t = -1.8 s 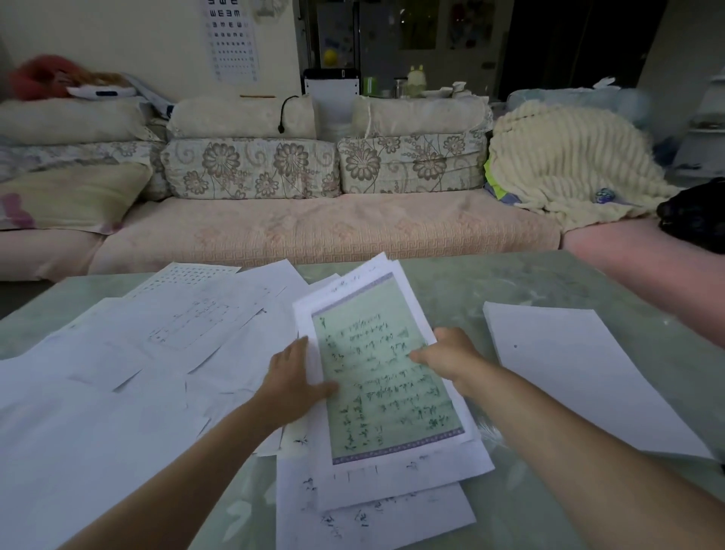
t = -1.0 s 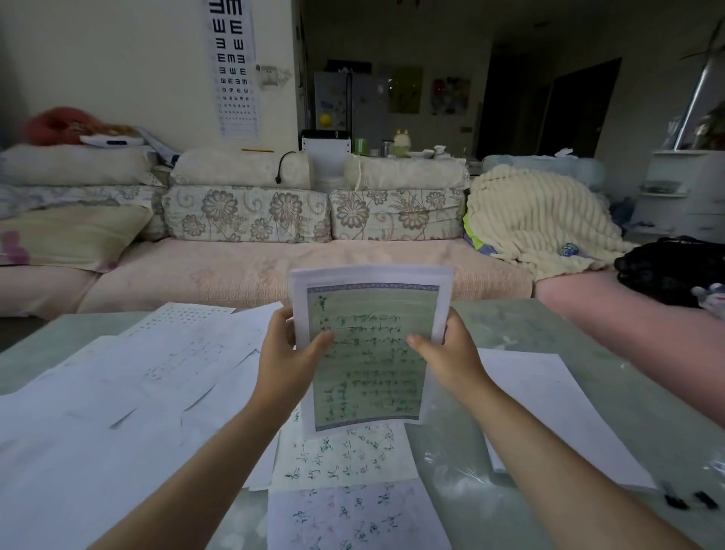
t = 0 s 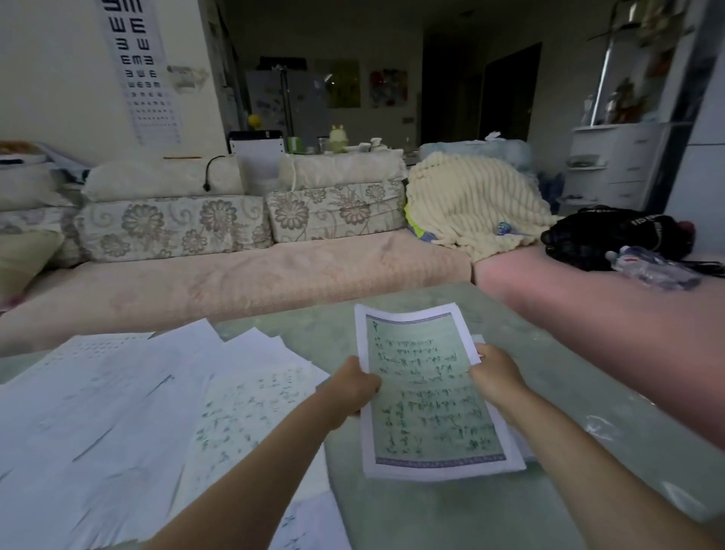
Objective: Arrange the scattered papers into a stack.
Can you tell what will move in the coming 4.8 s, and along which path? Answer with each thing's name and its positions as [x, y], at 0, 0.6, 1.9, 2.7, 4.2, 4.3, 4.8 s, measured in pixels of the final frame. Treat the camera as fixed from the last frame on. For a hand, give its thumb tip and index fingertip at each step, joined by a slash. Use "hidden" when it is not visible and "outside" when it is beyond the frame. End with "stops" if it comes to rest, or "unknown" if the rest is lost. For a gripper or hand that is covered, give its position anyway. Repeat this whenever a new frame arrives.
green sheets with purple border: [431, 391] [461, 397] [429, 394] stops
cream sheet with green handwriting: [249, 425] [249, 425] [266, 434] [341, 428] [342, 473] [341, 452] [350, 453]
bordered cream sheet with pink writing: hidden hidden hidden [235, 430] [311, 404] [333, 385] [338, 387]
left hand: [375, 375]/[370, 369] [413, 392]/[400, 375] [248, 498]/[242, 431] [249, 499]/[231, 428] [247, 452]/[244, 411] [249, 459]/[233, 407] [240, 428]/[233, 400]
right hand: [474, 374]/[455, 370] [503, 391]/[488, 388] [283, 420]/[305, 405] [385, 411]/[387, 405] [359, 408]/[369, 400] [383, 393]/[387, 387] [387, 389]/[389, 386]

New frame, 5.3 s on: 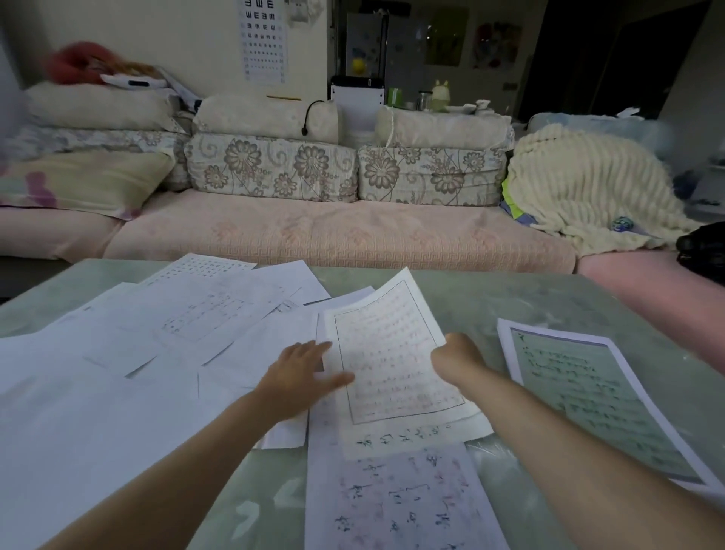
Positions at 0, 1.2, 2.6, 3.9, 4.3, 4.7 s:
cream sheet with green handwriting: [410, 434] [408, 406] [426, 484] hidden hidden hidden
bordered cream sheet with pink writing: [391, 357] [417, 305] [406, 390] [426, 340] [458, 262] hidden
white sheet with green and pink writing: [397, 499] [397, 499] [220, 315] [389, 428] [377, 339] [384, 333]
plain white sheet: [340, 306] [377, 205] [362, 321] [384, 319] [361, 185] hidden
left hand: [353, 372]/[327, 340] [338, 334]/[312, 317] [164, 290]/[170, 294] [333, 366]/[313, 345] [334, 288]/[319, 277] [346, 286]/[323, 266]
right hand: [447, 356]/[448, 338] [455, 313]/[453, 303] [448, 384]/[444, 368] [414, 389]/[421, 375] [427, 318]/[428, 298] [431, 315]/[439, 286]

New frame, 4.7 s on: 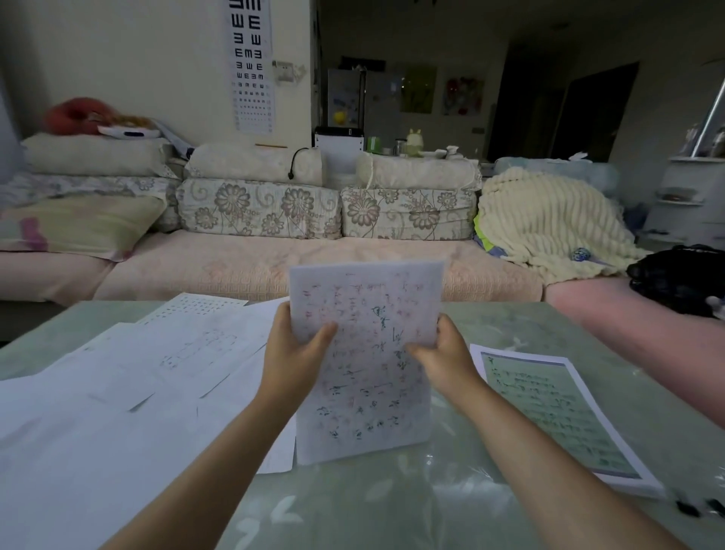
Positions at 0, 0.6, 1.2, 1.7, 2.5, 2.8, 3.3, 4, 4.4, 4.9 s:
white sheet with green and pink writing: [365, 357] [377, 357] [529, 401] [534, 417] [416, 387] stops
blank white sheet: [85, 476] [85, 476] [85, 476] [85, 476] [85, 476] [85, 476] [85, 476] [109, 492] [134, 497] [140, 499]
left hand: [333, 320]/[314, 303] [331, 351]/[328, 331] [481, 377]/[486, 382] [493, 390]/[485, 392] [379, 391]/[353, 373] [288, 394]/[277, 370] [117, 531]/[136, 430] [107, 443]/[90, 398] [35, 445]/[70, 422] [139, 465]/[116, 424]
right hand: [405, 342]/[411, 317] [436, 362]/[425, 346] [595, 397]/[580, 389] [602, 413]/[597, 413] [451, 389]/[464, 380] [311, 401]/[315, 378] [169, 479]/[200, 410] [213, 429]/[205, 428] [196, 405]/[202, 391] [215, 376]/[217, 368]

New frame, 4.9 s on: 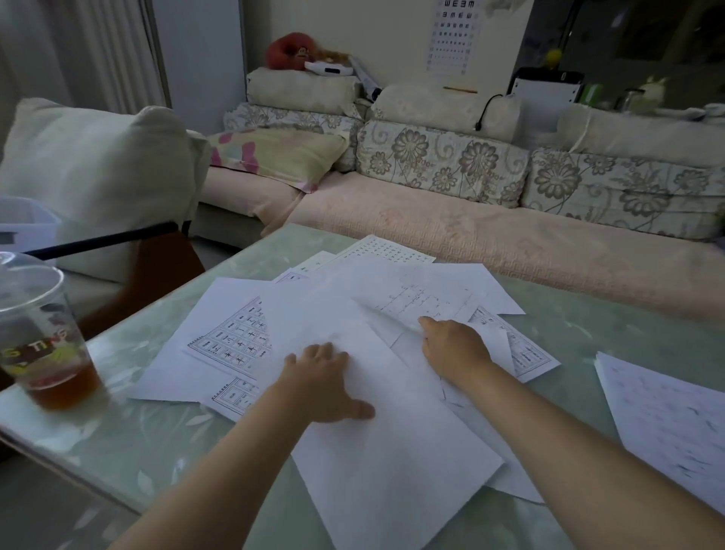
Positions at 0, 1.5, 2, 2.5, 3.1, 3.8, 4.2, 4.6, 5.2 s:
blank white sheet: [385, 448] [424, 507] [452, 461] [426, 429] [405, 430] [376, 420] [410, 415] [438, 420] [449, 439]
white sheet with floor plan sketch: [413, 304] [379, 378] [444, 360] [421, 348] [394, 336] [365, 335] [387, 332] [402, 329] [418, 334]
left hand: [373, 407]/[343, 354] [284, 363]/[277, 338] [312, 307]/[312, 297] [342, 304]/[312, 296] [334, 336]/[327, 347] [324, 323]/[295, 326] [328, 349]/[335, 344] [367, 353]/[360, 350] [345, 322]/[332, 312]
right hand: [431, 335]/[429, 326] [409, 379]/[418, 364] [478, 355]/[482, 341] [463, 345]/[467, 337] [443, 348]/[437, 330] [414, 340]/[415, 335] [471, 345]/[474, 324] [465, 346]/[471, 335] [457, 354]/[459, 342]

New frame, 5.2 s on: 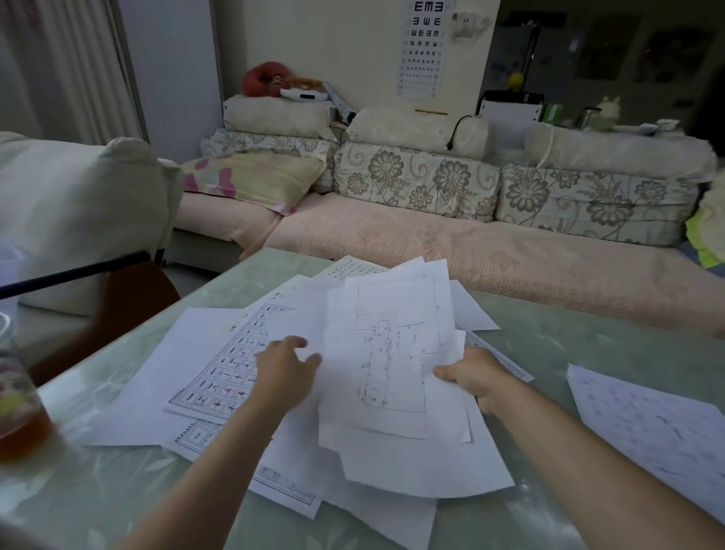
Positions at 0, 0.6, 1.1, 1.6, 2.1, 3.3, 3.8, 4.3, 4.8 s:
blank white sheet: [425, 465] [399, 470] [419, 477] hidden hidden hidden hidden hidden hidden
white sheet with floor plan sketch: [391, 357] [374, 370] [395, 338] [475, 305] [485, 354] [465, 343] [620, 424] [690, 492] [678, 473]
wrinkled white sheet: [385, 510] [373, 519] outside hidden hidden hidden hidden hidden hidden
left hand: [316, 350]/[303, 339] [326, 400]/[308, 357] [347, 333]/[318, 314] [445, 272]/[411, 239] [460, 253]/[425, 223] [412, 343]/[414, 308] [544, 403]/[549, 401] [616, 456]/[588, 435] [610, 424]/[572, 384]
right hand: [430, 376]/[432, 362] [407, 362]/[413, 356] [434, 355]/[438, 340] [534, 300]/[561, 257] [541, 313]/[540, 291] [529, 370]/[515, 339] [710, 427]/[685, 410] outside outside

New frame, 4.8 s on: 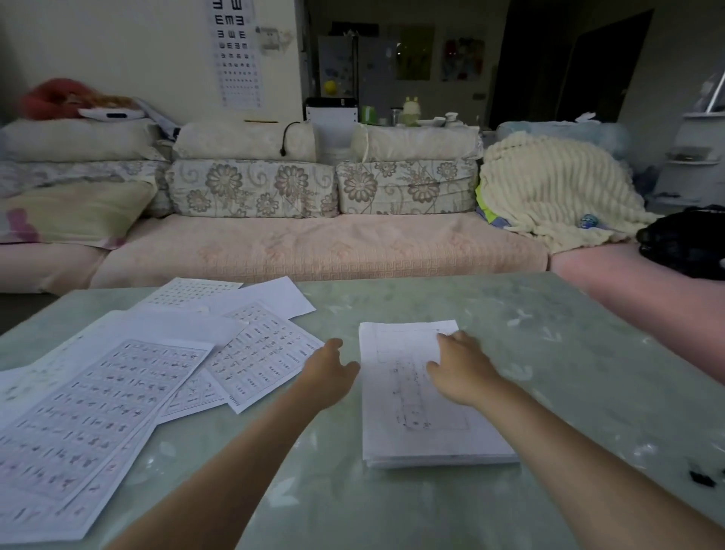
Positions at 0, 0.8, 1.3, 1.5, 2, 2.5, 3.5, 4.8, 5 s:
character grid worksheet: [100, 414] [100, 414] [113, 404] [161, 413] [157, 475] [166, 406] [162, 427] [148, 447] [148, 447]
character grid worksheet: [258, 354] [265, 350] [267, 339] [244, 329] [152, 401] hidden hidden hidden hidden
white sheet with faint writing: [164, 329] [164, 329] [164, 329] [164, 329] [164, 329] [164, 329] [164, 329] [161, 333] [138, 311]
left hand: [355, 360]/[338, 338] [240, 396]/[236, 370] [156, 412]/[124, 388] [118, 407]/[128, 401] [56, 412]/[38, 415] [74, 424]/[75, 409] [57, 434]/[34, 444] [153, 397]/[134, 360] [154, 390]/[131, 359]
right hand: [432, 359]/[441, 345] [251, 400]/[258, 363] [263, 357]/[259, 370] [216, 357]/[203, 336] [104, 425]/[119, 407] [144, 412]/[167, 376] [175, 412]/[195, 383] [205, 322]/[214, 315] [191, 278]/[194, 280]

